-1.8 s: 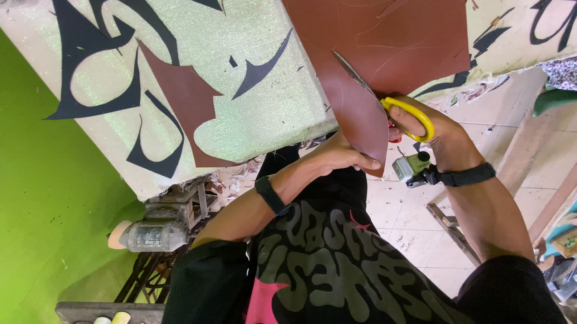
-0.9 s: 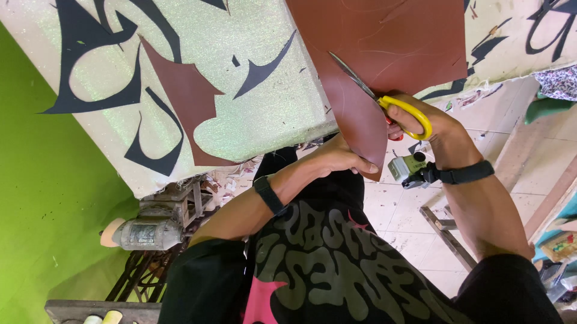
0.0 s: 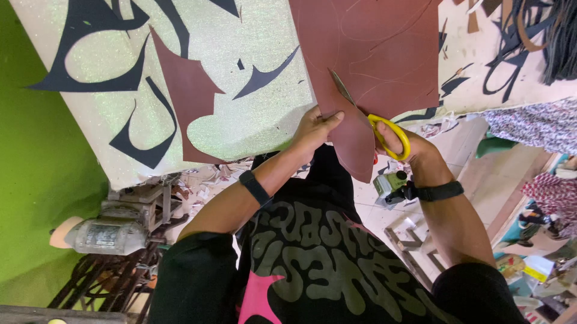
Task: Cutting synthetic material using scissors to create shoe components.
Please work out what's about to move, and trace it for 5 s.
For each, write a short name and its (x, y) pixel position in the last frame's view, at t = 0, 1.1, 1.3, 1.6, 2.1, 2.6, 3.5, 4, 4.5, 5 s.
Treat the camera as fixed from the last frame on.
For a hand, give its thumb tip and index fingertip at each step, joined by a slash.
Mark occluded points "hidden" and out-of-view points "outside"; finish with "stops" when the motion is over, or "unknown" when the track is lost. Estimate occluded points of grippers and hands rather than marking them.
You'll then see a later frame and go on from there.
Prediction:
scissors with yellow and red handles: (371, 121) (409, 71) (406, 65) (393, 57) (391, 46) (391, 42) (387, 54) (393, 55) (427, 53) (447, 93)
large brown synthetic leather sheet: (370, 54) (380, 13) (377, 6) outside outside outside outside outside (371, 12) (365, 41)
left hand: (341, 115)/(342, 112) (347, 100)/(343, 94) (342, 96)/(338, 91) (344, 94)/(342, 90) (346, 94)/(344, 93) (349, 96)/(345, 93) (346, 105)/(344, 103) (343, 106)/(341, 101) (319, 100)/(320, 93) (316, 109)/(323, 105)
right hand: (379, 127)/(362, 139) (415, 74)/(410, 89) (417, 63)/(410, 81) (395, 46)/(397, 78) (418, 12)/(397, 66) (427, 13)/(404, 57) (415, 52)/(404, 60) (421, 54)/(413, 62) (468, 61)/(442, 71) (459, 120)/(444, 117)

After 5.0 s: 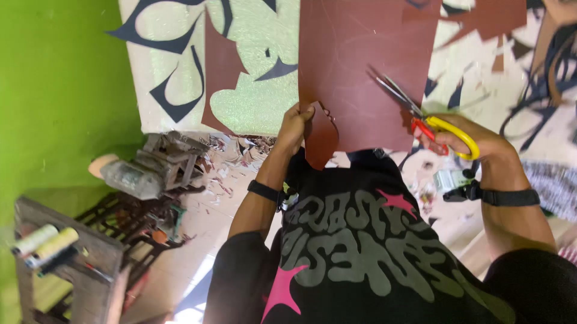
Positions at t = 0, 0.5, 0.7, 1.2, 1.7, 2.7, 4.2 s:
scissors with yellow and red handles: (424, 119) (392, 167) (379, 180) (390, 187) (371, 178) (399, 116) (350, 92)
large brown synthetic leather sheet: (365, 59) (367, 75) (364, 79) (365, 75) (357, 85) (374, 98) (354, 71)
left hand: (311, 108)/(318, 107) (318, 124)/(322, 121) (330, 128)/(333, 122) (329, 124)/(333, 124) (312, 128)/(312, 129) (314, 116)/(313, 122) (311, 110)/(311, 115)
right hand: (430, 145)/(418, 140) (392, 184)/(380, 171) (368, 199)/(372, 183) (374, 206)/(379, 189) (363, 196)/(364, 178) (403, 135)/(400, 120) (363, 102)/(368, 101)

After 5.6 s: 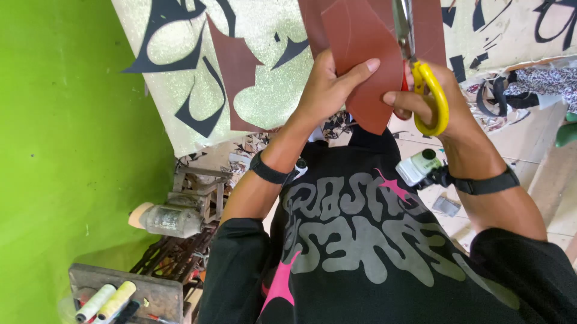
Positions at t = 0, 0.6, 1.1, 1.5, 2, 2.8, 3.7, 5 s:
scissors with yellow and red handles: (414, 65) (420, 121) (410, 118) (408, 119) (390, 128) (376, 90) (374, 98) (377, 106)
brown leaf-shaped leather piece: (365, 61) (319, 64) (303, 71) (305, 76) (251, 42) (280, 21) (276, 42) (266, 54)
left hand: (374, 66)/(376, 60) (322, 71)/(316, 38) (308, 84)/(297, 49) (301, 80)/(288, 45) (241, 47)/(234, 25) (292, 43)/(277, 18) (338, 39)/(327, 23) (334, 68)/(331, 55)
right hand: (387, 102)/(406, 88) (413, 148)/(412, 117) (399, 141)/(412, 121) (393, 151)/(401, 112) (382, 162)/(377, 117) (374, 128)/(347, 85) (389, 82)/(355, 102) (383, 151)/(356, 104)

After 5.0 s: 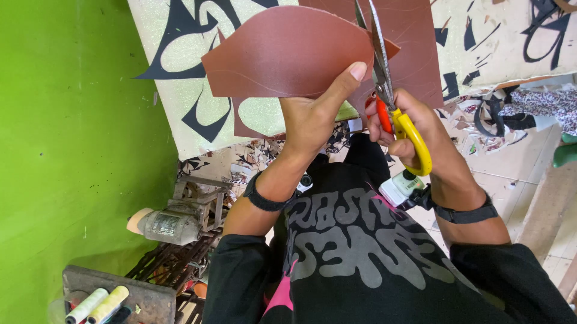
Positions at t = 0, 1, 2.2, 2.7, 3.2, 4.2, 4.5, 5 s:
scissors with yellow and red handles: (391, 108) (388, 112) (411, 93) (432, 82) (534, 43) outside outside outside
brown leaf-shaped leather piece: (293, 54) (282, 56) (300, 67) (322, 63) (417, 70) outside outside outside
left hand: (355, 70)/(352, 59) (345, 86)/(342, 76) (354, 103)/(351, 91) (379, 91)/(376, 77) (295, 79)/(355, 57) outside outside outside
right hand: (396, 148)/(370, 108) (379, 145)/(376, 118) (408, 136)/(389, 97) (393, 105)/(405, 73) (483, 87)/(501, 56) outside outside outside

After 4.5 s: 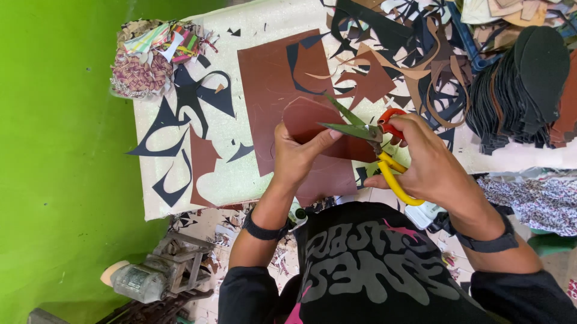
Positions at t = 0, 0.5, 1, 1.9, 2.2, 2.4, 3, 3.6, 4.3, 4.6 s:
scissors with yellow and red handles: (378, 142) (382, 139) (382, 143) (388, 151) (386, 149) (386, 151) (385, 152) (379, 153) (379, 153) (385, 155)
brown leaf-shaped leather piece: (326, 129) (330, 130) (332, 131) (345, 142) (350, 138) (347, 140) (347, 148) (346, 157) (341, 154) (340, 155)
left hand: (338, 133)/(335, 124) (340, 129)/(337, 120) (340, 127)/(336, 112) (355, 129)/(352, 122) (346, 111)/(346, 117) (347, 116)/(346, 122) (346, 121)/(346, 127) (347, 126)/(350, 126) (334, 114)/(341, 107) (334, 116)/(341, 112)
right hand: (368, 186)/(385, 123) (366, 186)/(397, 125) (367, 181)/(397, 132) (377, 192)/(398, 143) (380, 177)/(385, 165) (386, 181)/(381, 159) (379, 180)/(384, 165) (387, 186)/(363, 145) (380, 187)/(366, 156) (388, 151)/(379, 158)

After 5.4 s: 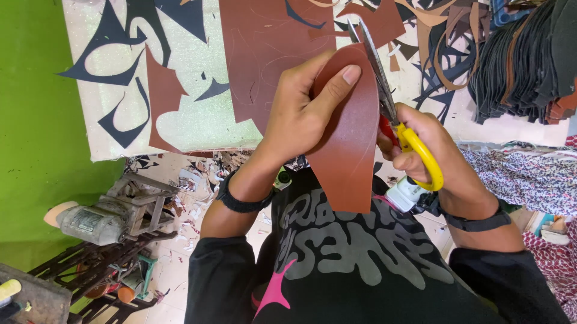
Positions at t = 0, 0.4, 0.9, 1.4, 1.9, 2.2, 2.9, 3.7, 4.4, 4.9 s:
scissors with yellow and red handles: (395, 124) (403, 129) (404, 128) (405, 129) (404, 128) (402, 128) (401, 128) (400, 112) (369, 112) (237, 116)
brown leaf-shaped leather piece: (347, 130) (346, 145) (344, 145) (338, 146) (331, 152) (327, 156) (322, 161) (315, 120) (195, 115) (96, 125)
left hand: (353, 72)/(360, 68) (365, 86)/(364, 91) (369, 85)/(372, 90) (364, 88)/(363, 95) (362, 95)/(369, 95) (362, 98)/(369, 100) (360, 106)/(362, 105) (320, 94)/(319, 84) (187, 96)/(197, 86) (94, 110)/(99, 88)
right hand: (396, 163)/(380, 128) (412, 181)/(391, 131) (411, 182)/(378, 123) (411, 185)/(394, 142) (415, 178)/(385, 139) (412, 183)/(381, 138) (400, 176)/(395, 141) (401, 131)/(415, 109) (355, 120)/(375, 95) (226, 151)/(231, 109)

